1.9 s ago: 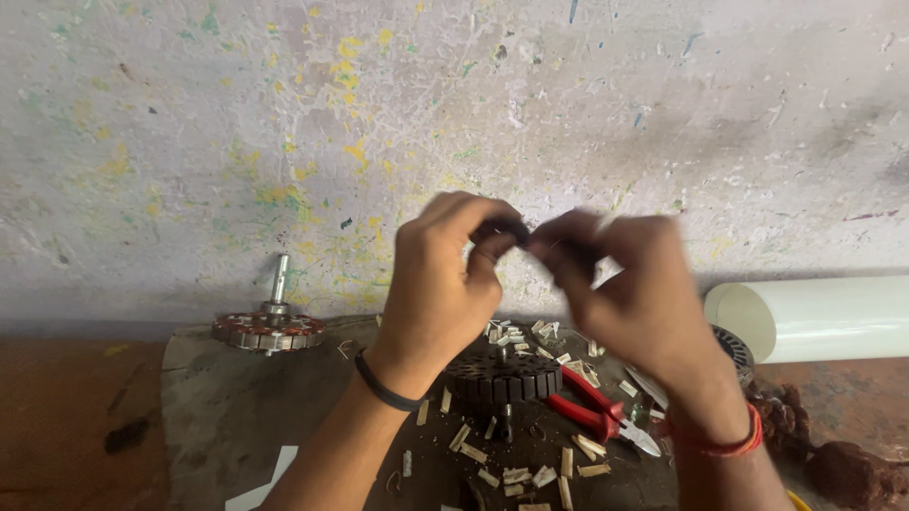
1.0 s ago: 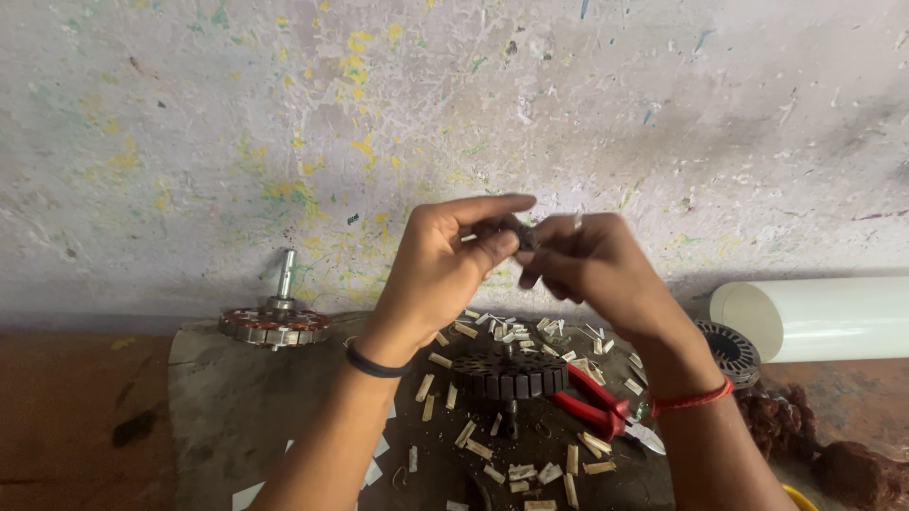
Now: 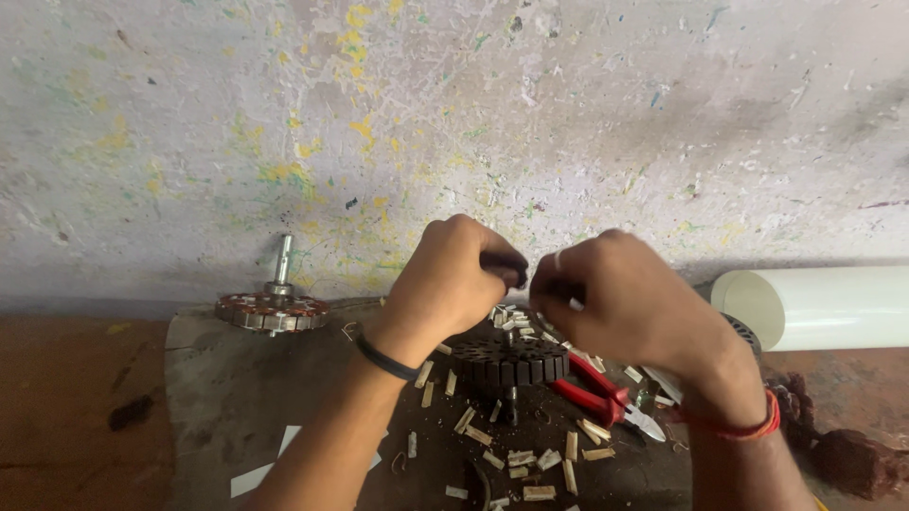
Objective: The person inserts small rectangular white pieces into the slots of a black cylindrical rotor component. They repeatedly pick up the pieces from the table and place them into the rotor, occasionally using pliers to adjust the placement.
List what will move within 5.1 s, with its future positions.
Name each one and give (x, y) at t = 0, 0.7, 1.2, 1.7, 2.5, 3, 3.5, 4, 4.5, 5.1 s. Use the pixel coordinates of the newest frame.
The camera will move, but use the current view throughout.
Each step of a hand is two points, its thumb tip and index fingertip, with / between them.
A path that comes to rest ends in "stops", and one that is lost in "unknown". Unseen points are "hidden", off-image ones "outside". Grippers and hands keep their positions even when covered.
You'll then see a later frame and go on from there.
small dark ball of copper wire: (513, 271) (549, 310) (562, 303) (460, 161) (488, 211) (504, 316) (378, 138) (415, 126) (247, 74) (286, 81)
left hand: (510, 274)/(521, 261) (545, 309)/(564, 309) (556, 305)/(581, 301) (447, 164)/(478, 146) (480, 214)/(510, 201) (496, 307)/(529, 304) (360, 144)/(395, 120) (401, 133)/(423, 105) (245, 97)/(251, 56) (284, 85)/(284, 52)
right hand: (547, 300)/(530, 298) (560, 379)/(555, 368) (520, 410)/(506, 403) (529, 327)/(523, 317) (495, 414)/(486, 411) (525, 428)/(516, 434) (522, 331)/(518, 318) (572, 298)/(566, 309) (535, 400)/(521, 402) (575, 378)/(563, 387)

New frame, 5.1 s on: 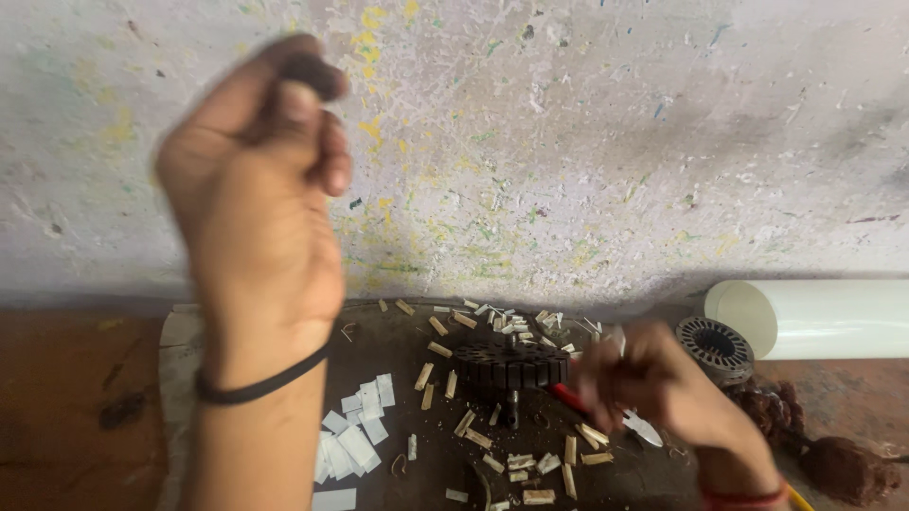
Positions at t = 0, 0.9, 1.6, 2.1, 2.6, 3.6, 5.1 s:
small dark ball of copper wire: (311, 77) (584, 259) (587, 296) (606, 301) (563, 268) (499, 350) (530, 330)
left hand: (309, 80)/(311, 47) (584, 263)/(589, 246) (592, 299)/(603, 289) (592, 296)/(603, 288) (563, 265)/(568, 262) (501, 335)/(511, 323) (522, 335)/(532, 315)
right hand: (583, 384)/(571, 392) (566, 314)/(554, 305) (626, 303)/(621, 295) (594, 307)/(582, 307) (570, 325)/(566, 321) (529, 368)/(531, 362) (537, 342)/(533, 329)

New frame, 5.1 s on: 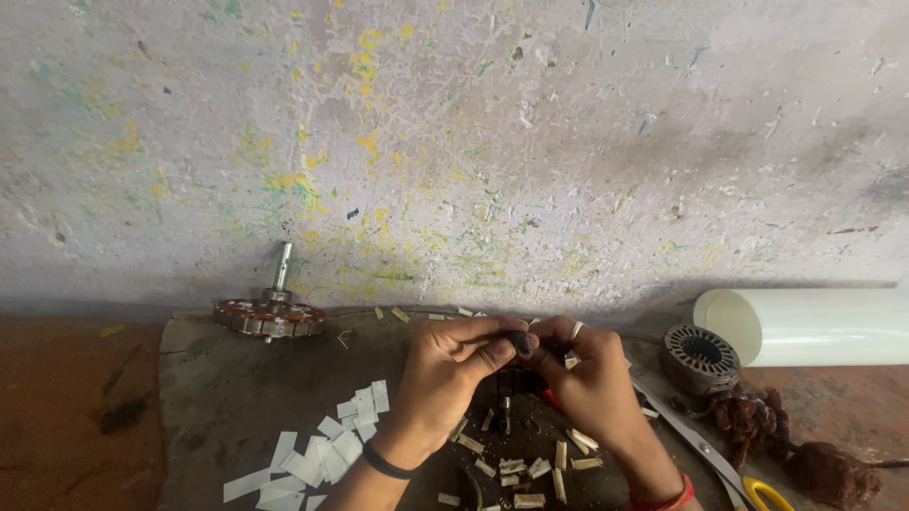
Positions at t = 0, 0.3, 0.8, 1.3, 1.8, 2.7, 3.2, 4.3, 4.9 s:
small dark ball of copper wire: (520, 342) (513, 341) (453, 302) (457, 306) (463, 303) (523, 359) (483, 359) (451, 391) (414, 277)
left hand: (512, 347)/(522, 327) (508, 342)/(517, 326) (456, 315)/(464, 300) (455, 310)/(463, 301) (459, 308)/(469, 300) (520, 364)/(534, 355) (475, 364)/(492, 348) (435, 389)/(461, 377) (413, 292)/(421, 272)
right hand: (527, 353)/(523, 340) (529, 346)/(524, 329) (509, 368)/(509, 354) (523, 408)/(519, 372) (523, 411)/(522, 364) (544, 403)/(542, 386) (534, 347)/(537, 330) (510, 417)/(499, 407) (556, 375)/(555, 381)

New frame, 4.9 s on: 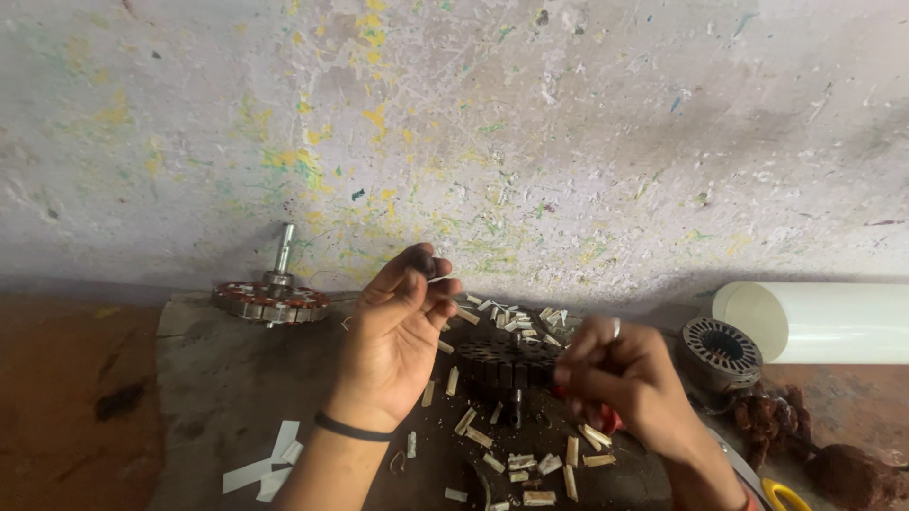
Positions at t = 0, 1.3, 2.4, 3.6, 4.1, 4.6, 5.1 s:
small dark ball of copper wire: (420, 264) (499, 302) (515, 350) (556, 359) (545, 353) (482, 329) (423, 277)
left hand: (419, 279)/(428, 258) (497, 312)/(496, 286) (514, 335)/(524, 319) (539, 359)/(547, 339) (536, 358)/(552, 339) (471, 337)/(487, 312) (424, 290)/(433, 268)
right hand: (569, 370)/(569, 376) (685, 295)/(705, 283) (538, 366)/(537, 359) (563, 339)/(562, 335) (536, 416)/(526, 404) (560, 324)/(553, 315) (517, 434)/(502, 425)

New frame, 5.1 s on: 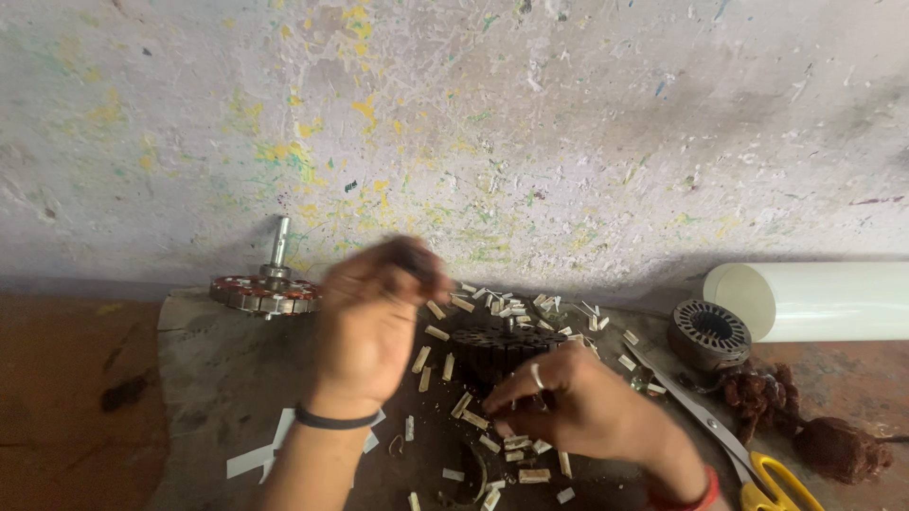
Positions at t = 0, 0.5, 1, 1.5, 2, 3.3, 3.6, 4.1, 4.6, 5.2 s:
small dark ball of copper wire: (413, 264) (360, 232) (276, 221) (282, 235) (251, 238) (471, 289) (428, 272) (395, 269) (445, 283) (458, 294)
left hand: (415, 276)/(423, 255) (360, 241)/(362, 222) (283, 225)/(273, 209) (283, 247)/(273, 227) (252, 244)/(244, 229) (471, 294)/(472, 279) (429, 279)/(430, 267) (401, 272)/(402, 261) (446, 291)/(449, 277) (461, 300)/(467, 292)
right hand: (509, 415)/(495, 407) (549, 323)/(545, 319) (521, 397)/(506, 385) (543, 431)/(497, 407) (523, 332)/(515, 322) (574, 324)/(560, 319) (508, 455)/(490, 454) (540, 380)/(581, 417) (514, 379)/(514, 373) (551, 362)/(567, 394)

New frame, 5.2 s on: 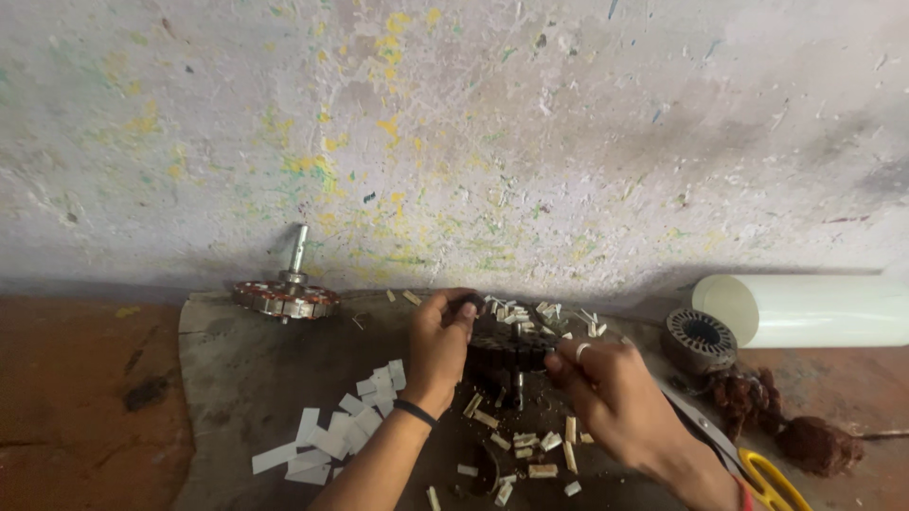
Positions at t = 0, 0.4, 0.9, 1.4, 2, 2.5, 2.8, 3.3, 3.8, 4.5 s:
small dark ball of copper wire: (470, 302) (472, 303) (477, 306) (474, 307) (475, 305) (479, 307) (472, 303) (480, 291) (492, 297) (490, 293)
left hand: (473, 307)/(478, 300) (473, 308)/(478, 301) (477, 311)/(483, 302) (475, 311)/(479, 299) (476, 309)/(481, 301) (476, 311)/(482, 302) (473, 309)/(478, 299) (478, 297)/(481, 283) (489, 301)/(493, 288) (490, 301)/(483, 282)
right hand: (561, 363)/(575, 393) (574, 327)/(573, 367) (540, 408)/(554, 424) (596, 264)/(580, 307) (572, 407)/(583, 449) (697, 312)/(685, 351) (643, 421)/(639, 434) (580, 342)/(580, 314) (505, 309)/(510, 283) (498, 325)/(503, 313)

